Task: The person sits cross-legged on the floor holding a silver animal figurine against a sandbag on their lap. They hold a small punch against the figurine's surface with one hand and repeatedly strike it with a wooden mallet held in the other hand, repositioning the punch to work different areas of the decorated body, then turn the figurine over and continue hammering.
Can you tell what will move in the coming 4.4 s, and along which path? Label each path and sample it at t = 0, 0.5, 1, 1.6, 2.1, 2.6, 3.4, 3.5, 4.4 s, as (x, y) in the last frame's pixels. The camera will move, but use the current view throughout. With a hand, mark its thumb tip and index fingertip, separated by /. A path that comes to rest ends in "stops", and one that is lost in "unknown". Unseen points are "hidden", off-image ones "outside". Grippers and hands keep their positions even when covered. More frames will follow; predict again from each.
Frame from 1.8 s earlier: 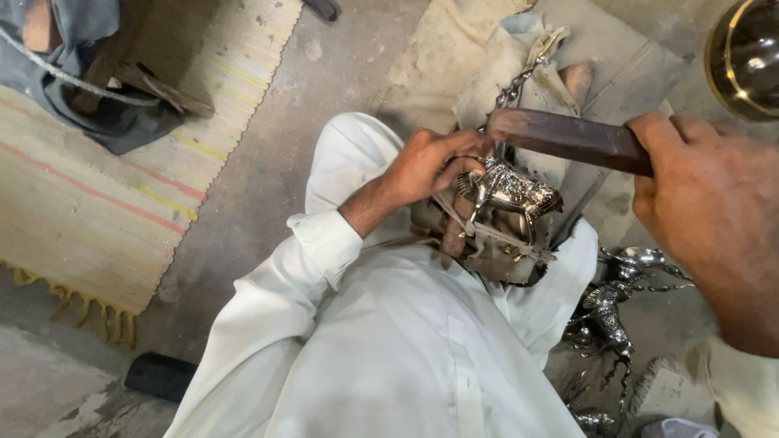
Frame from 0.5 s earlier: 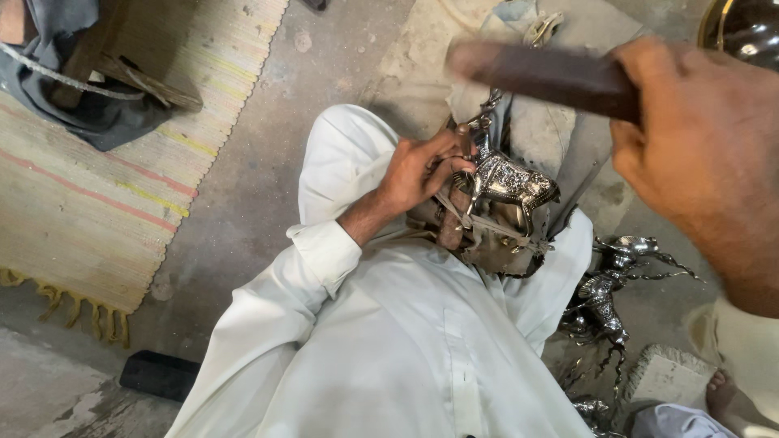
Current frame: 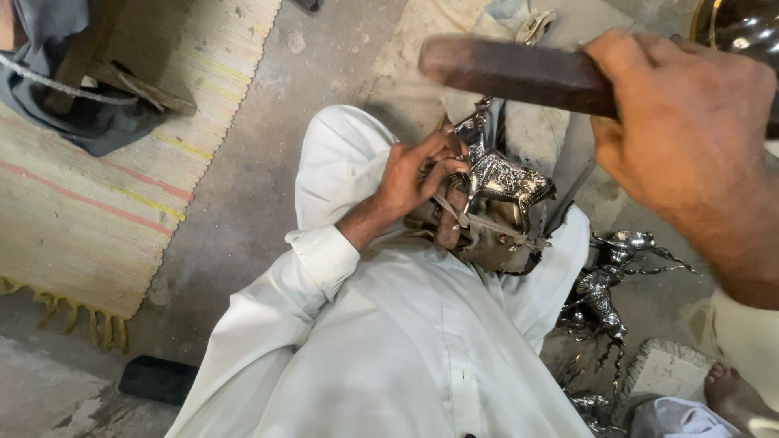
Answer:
dark wooden mallet stick: (572, 80) (559, 73) (526, 73) (519, 99) (511, 103) (509, 114) (547, 104) (546, 122) (599, 114)
small metal punch: (453, 144) (449, 147) (443, 148) (443, 149) (444, 152) (448, 161) (454, 162) (455, 162) (470, 169)
left hand: (457, 158)/(460, 145) (449, 155)/(456, 146) (455, 157)/(450, 157) (461, 158)/(456, 151) (462, 161)/(456, 156) (464, 163)/(459, 167) (467, 173)/(465, 169) (469, 171)/(464, 175) (465, 181)/(480, 165)
right hand: (601, 115)/(590, 65) (592, 106)/(583, 74) (570, 92)/(555, 67) (564, 80)/(562, 66) (563, 86)/(561, 73) (566, 93)/(559, 78) (602, 109)/(583, 76) (596, 115)/(590, 90) (635, 148)/(634, 110)

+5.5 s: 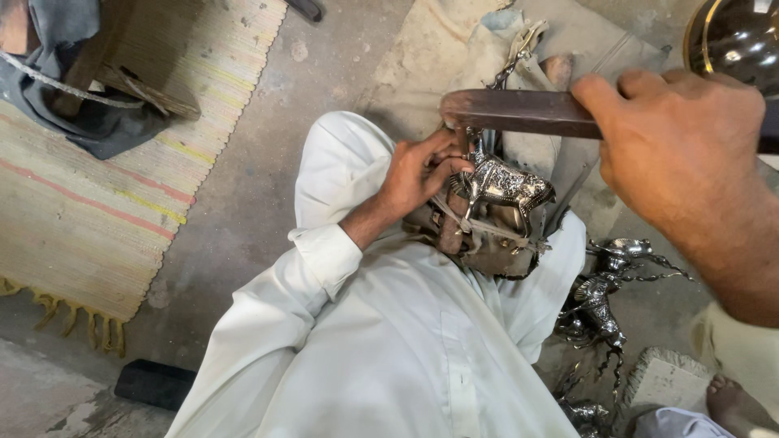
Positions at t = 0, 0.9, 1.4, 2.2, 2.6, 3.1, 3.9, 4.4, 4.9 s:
dark wooden mallet stick: (572, 114) (553, 107) (532, 107) (535, 116) (555, 95) (585, 125) (610, 104) (597, 134) (594, 285)
small metal punch: (463, 142) (447, 148) (449, 154) (455, 162) (455, 160) (467, 143) (474, 132) (467, 141) hidden
grey holding cord: (487, 227) (487, 227) (487, 227) (487, 227) (487, 227) (487, 227) (487, 227) (487, 227) (468, 233)
left hand: (466, 161)/(470, 136) (465, 160)/(460, 150) (460, 167)/(464, 150) (467, 181)/(462, 169) (471, 182)/(459, 173) (472, 155)/(468, 135) (472, 159)/(471, 140) (472, 153)/(467, 144) (390, 185)/(403, 187)
right hand: (610, 133)/(602, 94) (605, 113)/(581, 72) (588, 88)/(576, 72) (597, 99)/(579, 74) (596, 112)/(590, 72) (624, 150)/(615, 116) (635, 127)/(644, 89) (642, 157)/(640, 125) (576, 272)/(573, 282)

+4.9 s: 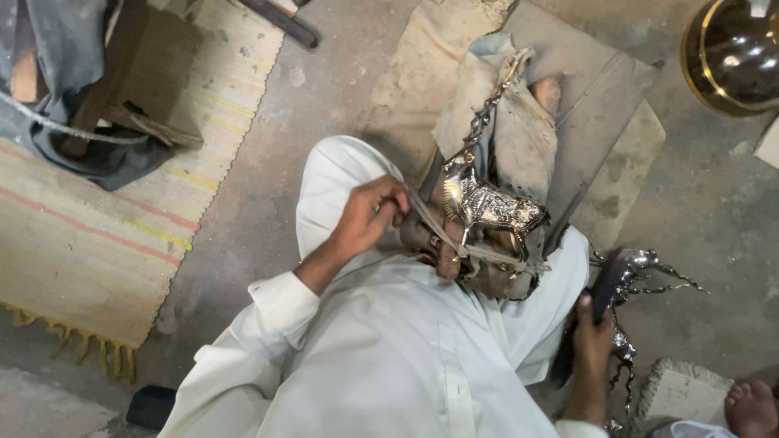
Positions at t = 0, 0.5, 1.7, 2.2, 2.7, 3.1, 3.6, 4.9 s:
small metal punch: hidden hidden hidden (491, 268) (466, 285) (424, 294) (404, 255) (418, 269)
silver horned animal figurine: (489, 204) (489, 204) (558, 169) (561, 180) (585, 187) (528, 221) (498, 183) (522, 187)
grey holding cord: (469, 251) (478, 250) (481, 231) (425, 205) (495, 257) (471, 258) (454, 245) (453, 255)
left hand: (390, 204)/(403, 206) (438, 258)/(453, 229) (456, 253)/(481, 231) (492, 259)/(515, 239) (465, 262)/(484, 252) (413, 275)/(429, 258) (401, 246)/(407, 206) (424, 274)/(427, 237)
right hand: (582, 283)/(580, 293) (575, 255)/(588, 246) (513, 180)/(574, 151) (521, 191)/(577, 163) (573, 204)/(606, 158) (542, 191)/(513, 194) (519, 191)/(497, 169) (479, 229)/(486, 222)

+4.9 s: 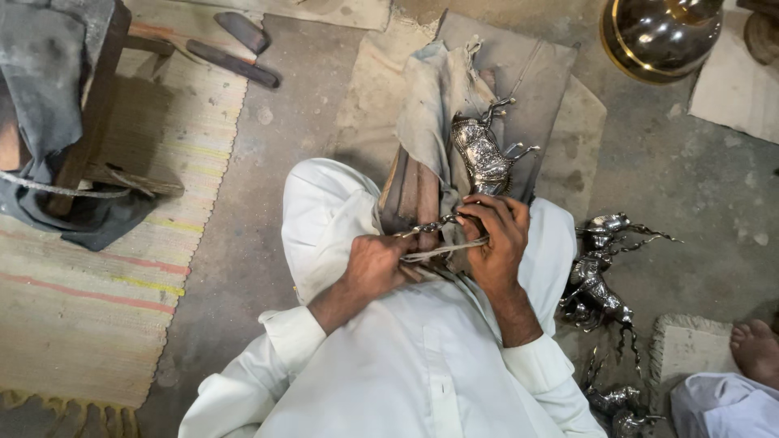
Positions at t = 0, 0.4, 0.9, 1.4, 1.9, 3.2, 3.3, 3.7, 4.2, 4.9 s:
dark wooden mallet stick: hidden hidden hidden hidden hidden hidden hidden (581, 297) (591, 228) (596, 143)
small metal punch: (410, 273) (404, 266) (390, 246) (404, 218) (437, 230) (449, 156) (456, 155) (463, 152) (480, 170) (490, 177)
silver horned animal figurine: (482, 162) (490, 149) (476, 167) (474, 168) (473, 170) (460, 161) stops
grey holding cord: (441, 251) (444, 235) (437, 229) (457, 218) (471, 213) (488, 217) stops
left hand: (417, 276)/(413, 239) (410, 264)/(403, 244) (422, 243)/(412, 238) (420, 232)/(412, 207) (437, 236)/(450, 220) (464, 188)/(460, 167) (472, 188)/(466, 166) (479, 183)/(474, 164) (491, 192)/(479, 175) (492, 198)/(484, 179)
right hand: (458, 218)/(463, 209) (467, 204)/(472, 198) (468, 235)/(455, 223) (471, 238)/(489, 225) (478, 234)/(488, 231) (520, 309)/(537, 299) (525, 303)/(546, 300) (568, 307)/(564, 310) (574, 253)/(574, 236) (632, 162)/(636, 131)

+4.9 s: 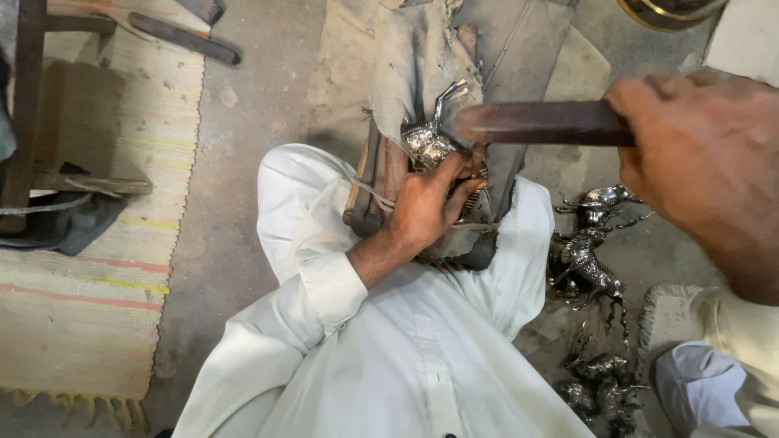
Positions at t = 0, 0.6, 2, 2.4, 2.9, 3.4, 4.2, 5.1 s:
dark wooden mallet stick: (590, 124) (601, 134) (594, 152) (601, 144) (627, 117) (605, 129) (594, 150) (606, 154)
small metal punch: (476, 159) (476, 163) (474, 173) (477, 171) (473, 169) (471, 166) (470, 173) (469, 179)
left hand: (478, 182)/(469, 162) (473, 185)/(469, 167) (473, 193)/(467, 173) (470, 194)/(467, 172) (471, 194)/(464, 171) (470, 194)/(463, 169) (464, 198)/(463, 176) (454, 201)/(463, 177)
right hand: (630, 146)/(636, 111) (631, 149)/(639, 124) (629, 169)/(633, 140) (625, 159)/(634, 132) (623, 155)/(635, 127) (629, 156)/(634, 128) (622, 167)/(629, 140) (621, 175)/(627, 150)

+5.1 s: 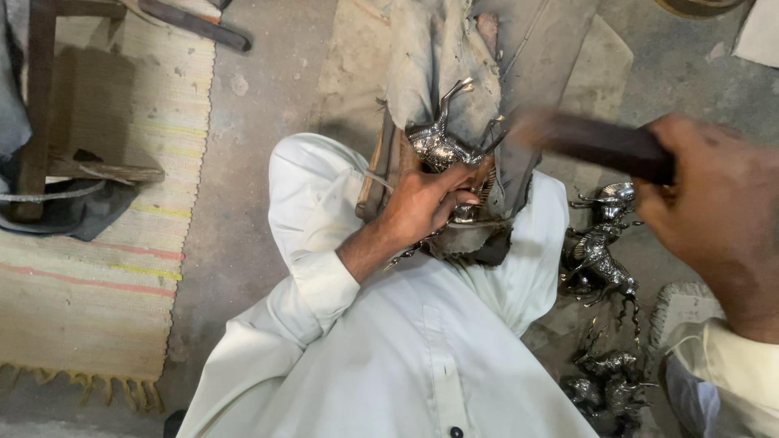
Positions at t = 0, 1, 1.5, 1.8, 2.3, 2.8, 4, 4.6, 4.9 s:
dark wooden mallet stick: (627, 151) (599, 156) (595, 155) (592, 172) (613, 157) (603, 155) (603, 169) (627, 148) (613, 165)
small metal punch: (482, 173) (473, 172) (470, 176) (457, 179) (458, 173) (461, 165) (481, 182) stops
left hand: (465, 195)/(475, 172) (463, 196)/(470, 169) (464, 198)/(470, 173) (459, 187)/(458, 178) (455, 193)/(466, 168) (468, 192)/(464, 169) (477, 199)/(482, 170) stops
right hand: (642, 173)/(649, 147) (635, 180)/(645, 153) (632, 170)/(634, 143) (638, 183)/(625, 156) (606, 166)/(626, 144) (617, 179)/(622, 148) (641, 184)/(646, 166) (630, 182)/(635, 157) (625, 179)/(643, 160)

